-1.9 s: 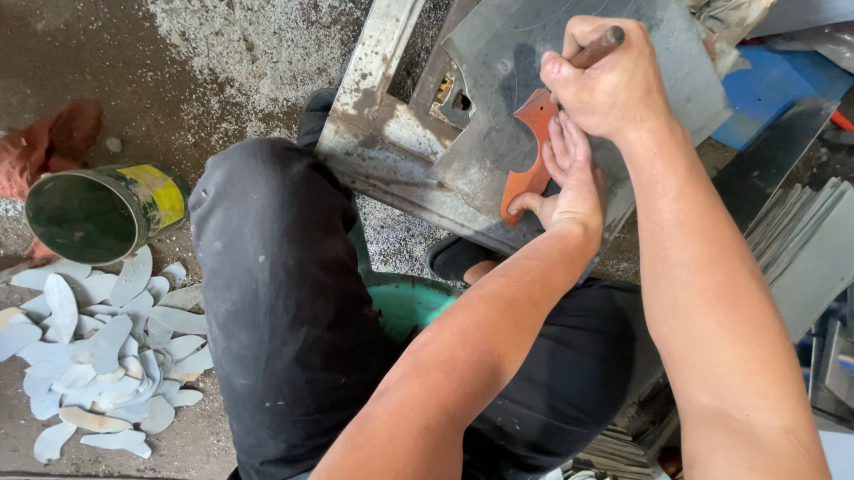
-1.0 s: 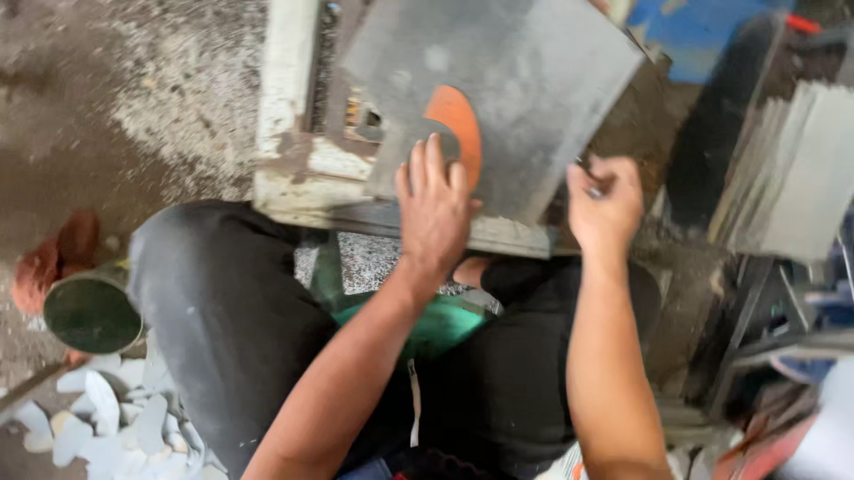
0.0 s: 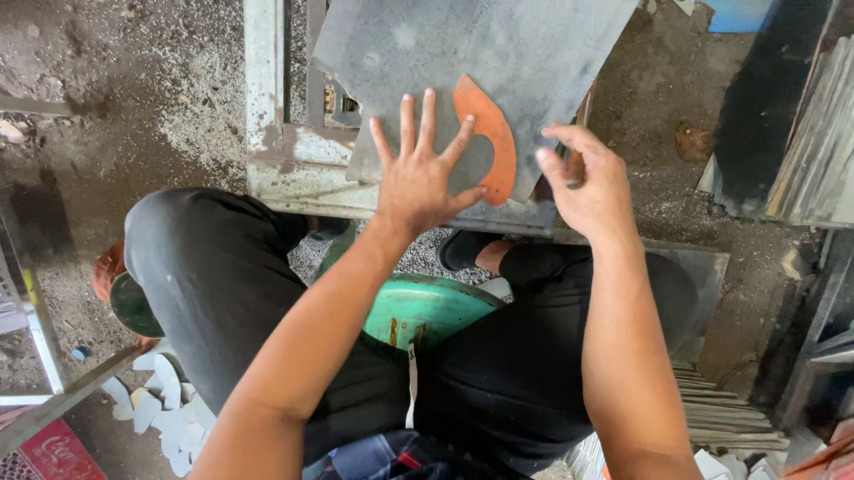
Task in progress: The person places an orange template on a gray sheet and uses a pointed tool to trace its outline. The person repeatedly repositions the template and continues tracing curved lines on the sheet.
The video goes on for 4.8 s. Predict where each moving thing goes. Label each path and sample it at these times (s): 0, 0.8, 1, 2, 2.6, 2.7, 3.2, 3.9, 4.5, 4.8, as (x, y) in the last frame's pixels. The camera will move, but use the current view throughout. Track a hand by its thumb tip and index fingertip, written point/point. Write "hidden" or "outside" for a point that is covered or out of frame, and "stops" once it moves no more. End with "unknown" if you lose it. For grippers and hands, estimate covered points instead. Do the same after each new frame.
orange curved template: (500, 137) (468, 108) (475, 126) (474, 116) (474, 125) (475, 123) (475, 107) (451, 111) (442, 112) (486, 92)
gray sheet: (467, 67) (480, 60) (474, 62) (466, 45) stops
pointed scribe with wooden handle: (572, 167) (571, 153) (573, 154) (616, 103) (518, 119) (520, 119) (517, 123) (596, 98) (622, 97) (614, 93)
left hand: (485, 195)/(473, 114) (437, 154)/(433, 75) (465, 180)/(442, 95) (443, 169)/(448, 147) (460, 183)/(450, 114) (460, 181)/(452, 112) (445, 158)/(453, 92) (437, 148)/(421, 123) (402, 132)/(402, 113) (459, 122)/(436, 84)
right hand: (544, 150)/(552, 133) (543, 142)/(558, 137) (541, 142)/(554, 137) (572, 76)/(596, 86) (486, 137)/(499, 118) (486, 138)/(496, 118) (486, 137)/(494, 116) (565, 76)/(575, 74) (596, 75)/(607, 76) (589, 79)/(599, 78)

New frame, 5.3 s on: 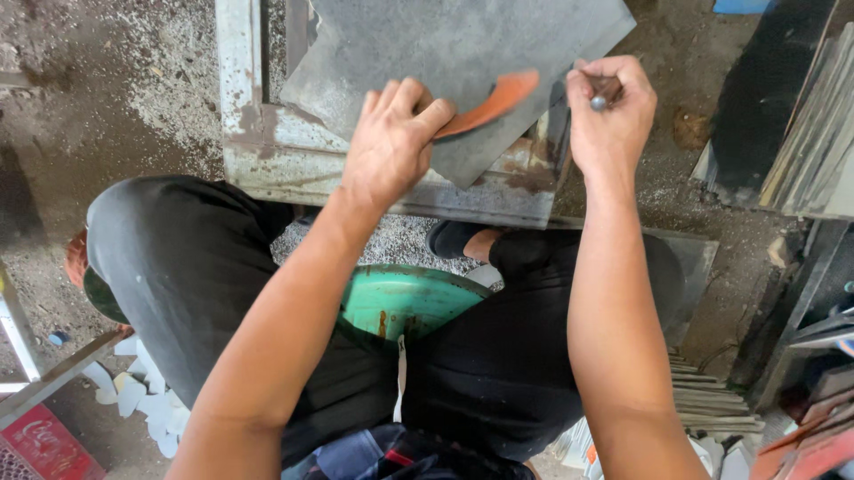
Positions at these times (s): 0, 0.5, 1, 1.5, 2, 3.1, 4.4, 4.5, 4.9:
orange curved template: (474, 119) (476, 138) (490, 130) (619, 86) (565, 78) (492, 45) stops
gray sheet: (460, 43) (460, 43) (477, 54) (410, 78) (362, 68) (351, 78) stops
pointed scribe with wooden handle: (602, 91) (596, 95) (517, 125) (680, 96) (629, 74) (563, 61) (535, 66) stops
left hand: (430, 130)/(448, 112) (444, 188)/(448, 101) (396, 88)/(333, 18) (408, 174)/(375, 207) (472, 156)/(401, 84) (479, 120)/(455, 25) (470, 126)/(452, 25) stops
right hand: (574, 78)/(584, 79) (567, 81)/(579, 80) (478, 156)/(503, 140) (641, 67)/(661, 86) (587, 70)/(612, 77) (526, 61)/(546, 57) (496, 74)/(516, 59) stops

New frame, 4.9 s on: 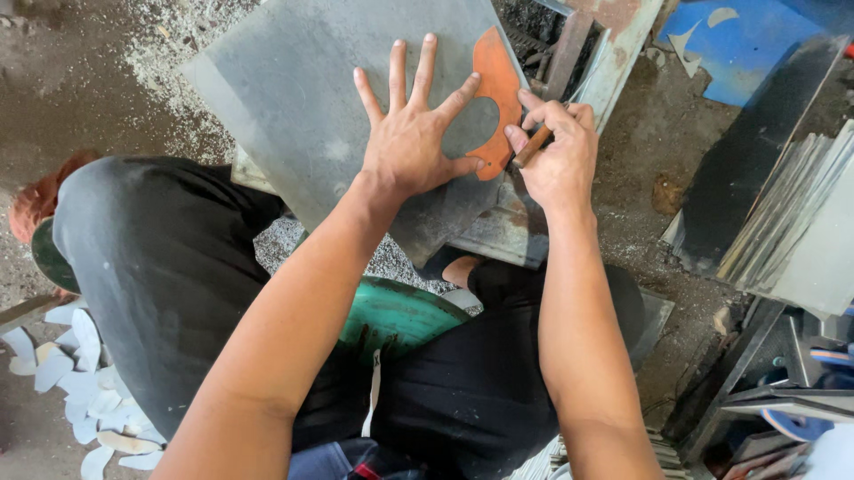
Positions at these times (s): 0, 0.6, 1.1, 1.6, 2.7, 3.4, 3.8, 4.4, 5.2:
orange curved template: (507, 101) (507, 106) (504, 112) (505, 90) (495, 85) (507, 87) (512, 85) (511, 87) (507, 81)
pointed scribe with wooden handle: (543, 135) (542, 140) (539, 141) (538, 137) (544, 45) (492, 214) (543, 238) (550, 210) (531, 227)
left hand: (476, 176)/(476, 79) (474, 176)/(475, 79) (445, 124)/(474, 84) (497, 116)/(486, 82) (484, 124)/(484, 97) (495, 124)/(489, 114) (497, 120)/(497, 111) stops
right hand: (510, 133)/(529, 128) (512, 135)/(526, 131) (507, 143)/(526, 136) (514, 135)/(526, 133) (517, 26)/(518, 43) (498, 190)/(497, 198) (537, 212)/(527, 225) (542, 177)/(533, 191) (517, 199)/(511, 213)

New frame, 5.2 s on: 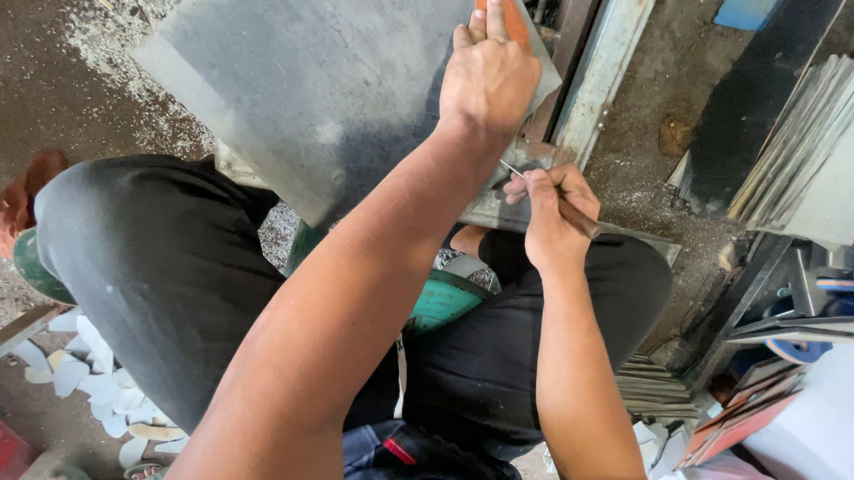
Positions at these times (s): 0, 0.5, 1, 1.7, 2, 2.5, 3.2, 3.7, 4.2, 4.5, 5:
orange curved template: (518, 33) (521, 30) (500, 19) (501, 16) (499, 12) (499, 16) (498, 20) (483, 74) (488, 67) (483, 34) (491, 68)
pointed scribe with wooden handle: (554, 201) (601, 179) (509, 208) (511, 207) (493, 210) (497, 210) (611, 238) (488, 90) (481, 75) (452, 117) (489, 56)
left hand: (506, 73)/(500, 68) (505, 77)/(502, 73) (502, 65)/(505, 68) (500, 62)/(503, 58) (501, 64)/(503, 60) (503, 53)/(509, 44) (507, 71)/(505, 41) (468, 128)/(482, 62) (468, 129)/(488, 57) (469, 133)/(491, 55) (481, 138)/(502, 58)
right hand: (538, 171)/(531, 187) (575, 149)/(566, 169) (490, 175)/(494, 178) (488, 176)/(493, 182) (476, 183)/(479, 174) (473, 180)/(480, 182) (593, 191)/(593, 202) (460, 90)/(471, 69) (460, 82)/(466, 61) (455, 108)/(462, 101) (467, 72)/(475, 62)

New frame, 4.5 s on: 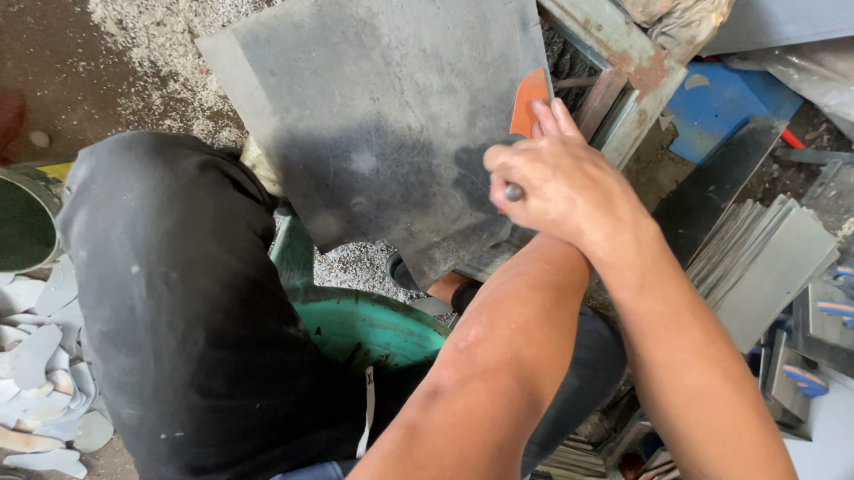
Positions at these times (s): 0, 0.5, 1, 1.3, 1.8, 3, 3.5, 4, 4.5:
orange curved template: (528, 117) (526, 146) (524, 147) (522, 145) (527, 150) (523, 151) (527, 146) (479, 168) (369, 150)
pointed scribe with wooden handle: (511, 188) (557, 147) (564, 124) (546, 112) (572, 4) (645, 18) (620, 87) (762, 324) (627, 253)
left hand: (498, 197)/(527, 134) (505, 203)/(534, 139) (492, 193)/(526, 131) (493, 179)/(519, 134) (489, 196)/(521, 136) (487, 191)/(520, 131) (497, 180)/(520, 142) (462, 229)/(493, 171) (369, 224)/(340, 185)
right hand: (515, 181)/(525, 177) (535, 154)/(543, 147) (530, 123)/(550, 129) (517, 109)/(535, 115) (555, 16)/(572, 29) outside/(623, 26) (603, 60)/(609, 84) (758, 273)/(744, 266) (621, 224)/(611, 231)

